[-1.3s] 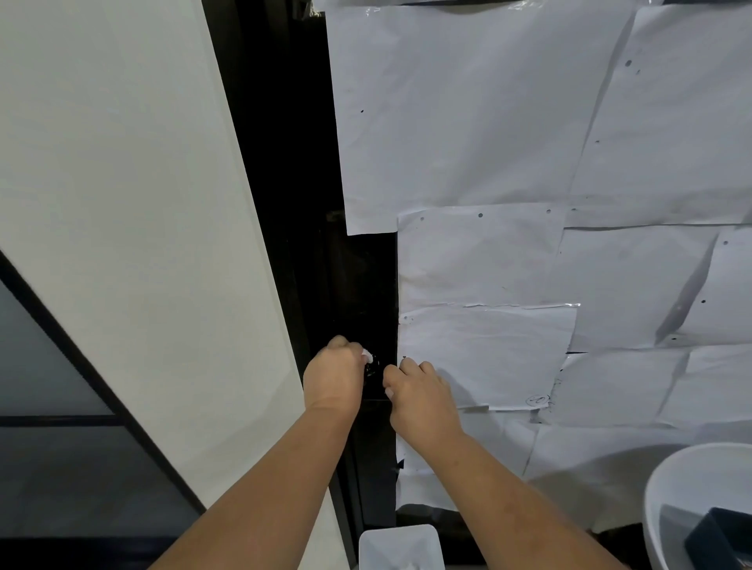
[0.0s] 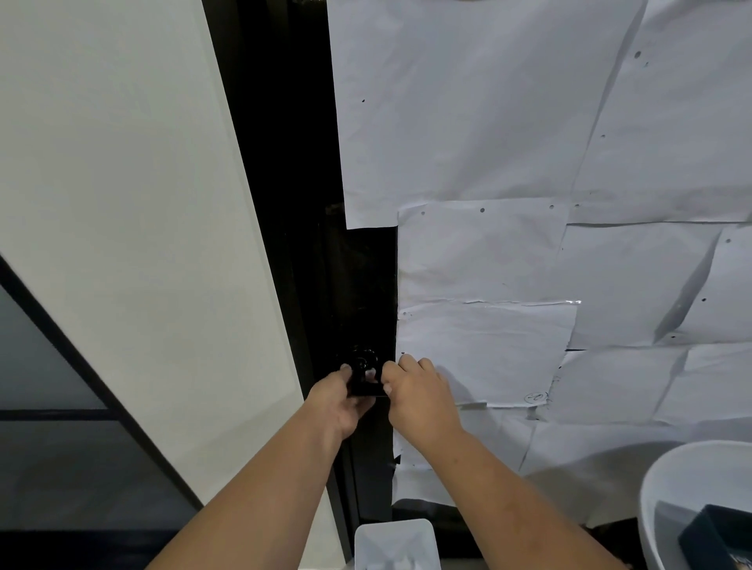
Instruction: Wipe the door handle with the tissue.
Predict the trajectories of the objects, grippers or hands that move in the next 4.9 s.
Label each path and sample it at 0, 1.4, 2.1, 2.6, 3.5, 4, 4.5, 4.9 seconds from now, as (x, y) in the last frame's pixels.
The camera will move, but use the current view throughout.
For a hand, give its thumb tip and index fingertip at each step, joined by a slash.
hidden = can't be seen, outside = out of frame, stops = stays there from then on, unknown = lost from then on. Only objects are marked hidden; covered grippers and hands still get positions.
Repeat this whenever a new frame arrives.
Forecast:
small crumpled white tissue: (370, 374) (368, 357) (369, 359) (367, 364) (353, 358) (358, 358) (365, 359) (358, 359)
left hand: (351, 368)/(364, 368) (363, 350)/(361, 367) (372, 355)/(356, 368) (370, 365)/(352, 370) (359, 359)/(366, 370) (365, 357)/(359, 370) stops

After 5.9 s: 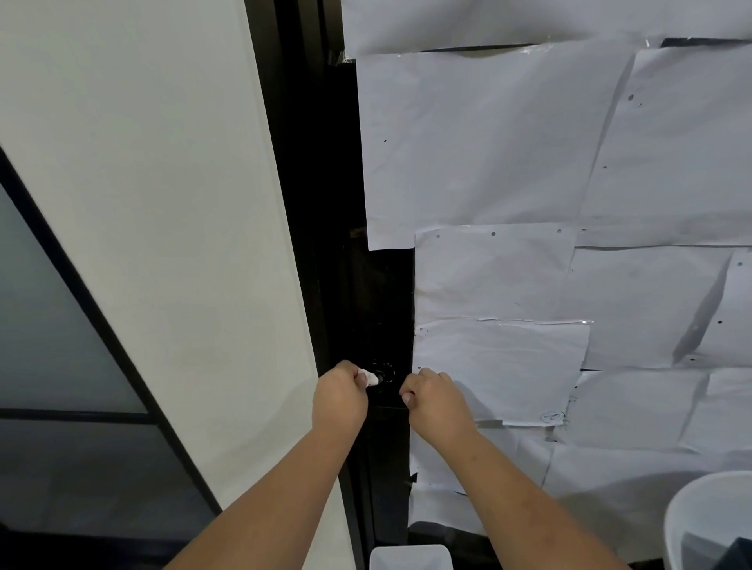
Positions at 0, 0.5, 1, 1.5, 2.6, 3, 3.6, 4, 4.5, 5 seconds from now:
small crumpled white tissue: (369, 377) (376, 374) (388, 374) (378, 381) (390, 382) (390, 381) (380, 362) (387, 386) (385, 364) (372, 381)
left hand: (357, 371)/(358, 373) (361, 368)/(369, 358) (376, 383)/(363, 368) (374, 395)/(369, 386) stops
right hand: (416, 394)/(402, 395) (406, 385)/(397, 388) (400, 372)/(395, 371) (389, 380)/(378, 371) (402, 382)/(393, 376) (401, 380)/(391, 370) (401, 383)/(380, 353) (395, 390)/(395, 391) (396, 364)/(391, 360) (378, 378)/(372, 376)

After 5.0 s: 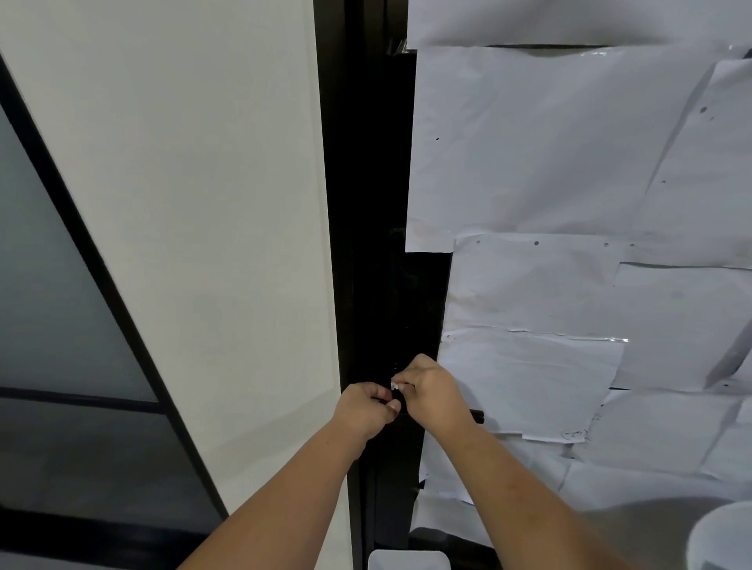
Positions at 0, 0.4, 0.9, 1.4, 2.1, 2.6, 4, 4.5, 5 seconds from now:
small crumpled white tissue: (395, 385) (422, 391) (408, 391) (396, 377) (428, 373) (421, 375) (414, 373) (397, 381) (398, 379)
right hand: (402, 384)/(394, 381) (438, 394)/(424, 385) (418, 390)/(410, 389) (413, 393)/(400, 380) (441, 386)/(435, 374) (431, 375)/(424, 367) (429, 375)/(417, 368) (418, 392)/(402, 381) (414, 386)/(402, 383)

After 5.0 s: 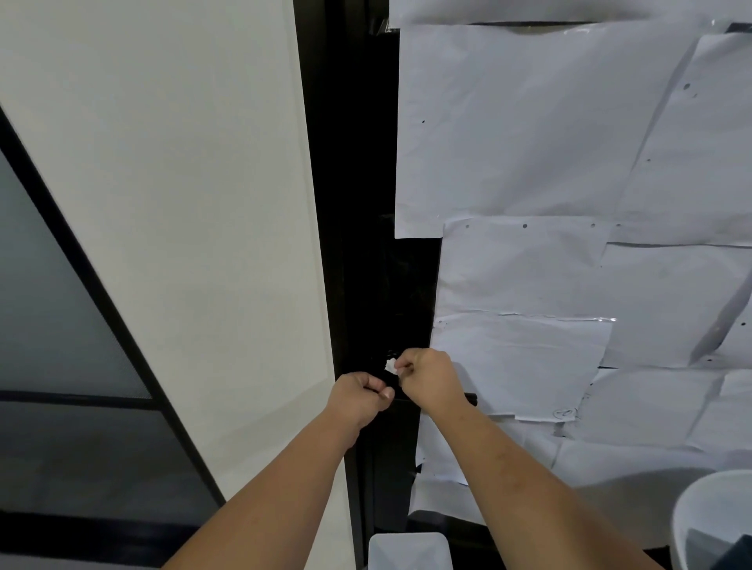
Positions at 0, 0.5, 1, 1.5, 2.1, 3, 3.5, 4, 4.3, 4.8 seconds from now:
small crumpled white tissue: (391, 365) (388, 354) (404, 374) (405, 364) (409, 363) (414, 390) (476, 389) (424, 405) (420, 394) (408, 409)
left hand: (391, 391)/(387, 390) (391, 390)/(388, 388) (391, 392)/(387, 390) (391, 392)/(387, 390) (387, 393)/(388, 386) (389, 392)/(389, 383) (387, 393)/(386, 383) (389, 391)/(388, 382) (388, 392)/(391, 387) (394, 422)/(400, 413)
right hand: (407, 372)/(396, 369) (407, 376)/(393, 358) (412, 381)/(410, 378) (408, 370)/(405, 370) (422, 356)/(420, 358) (439, 428)/(423, 394) (477, 397)/(478, 386) (426, 409)/(424, 403) (425, 401)/(417, 397) (431, 403)/(426, 387)

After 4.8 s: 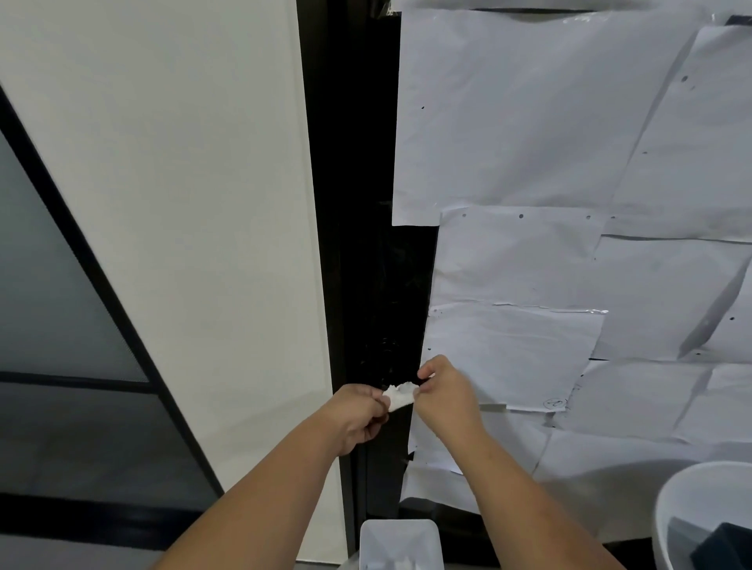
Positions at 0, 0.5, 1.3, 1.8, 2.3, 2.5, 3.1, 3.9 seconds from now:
small crumpled white tissue: (401, 395) (396, 370) (374, 355) (371, 371) (375, 346) (376, 327) (374, 326) (373, 345)
left hand: (387, 408)/(393, 400) (389, 384)/(394, 382) (383, 357)/(384, 356) (377, 365)/(377, 373) (375, 353)/(371, 341) (383, 335)/(371, 323) (333, 367)/(359, 330) (343, 362)/(360, 349)

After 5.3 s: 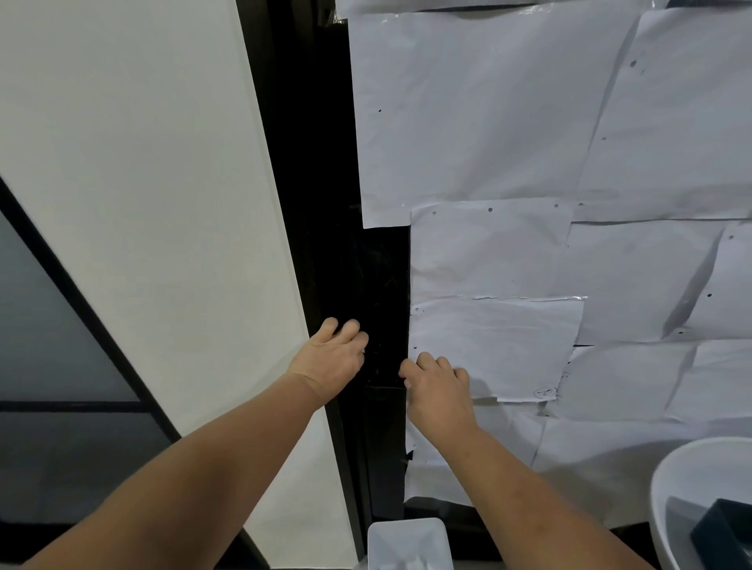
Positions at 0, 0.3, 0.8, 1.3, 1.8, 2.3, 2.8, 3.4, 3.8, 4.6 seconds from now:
small crumpled white tissue: hidden hidden (358, 338) (355, 337) (354, 372) (361, 368) (357, 357) (356, 318) (355, 306) (350, 345)
left hand: (321, 373)/(337, 362) (331, 362)/(347, 355) (327, 351)/(347, 332) (329, 348)/(345, 328) (356, 399)/(360, 382) (365, 372)/(370, 370) (360, 354)/(368, 356) (365, 323)/(364, 317) (344, 336)/(350, 324) (333, 393)/(345, 373)

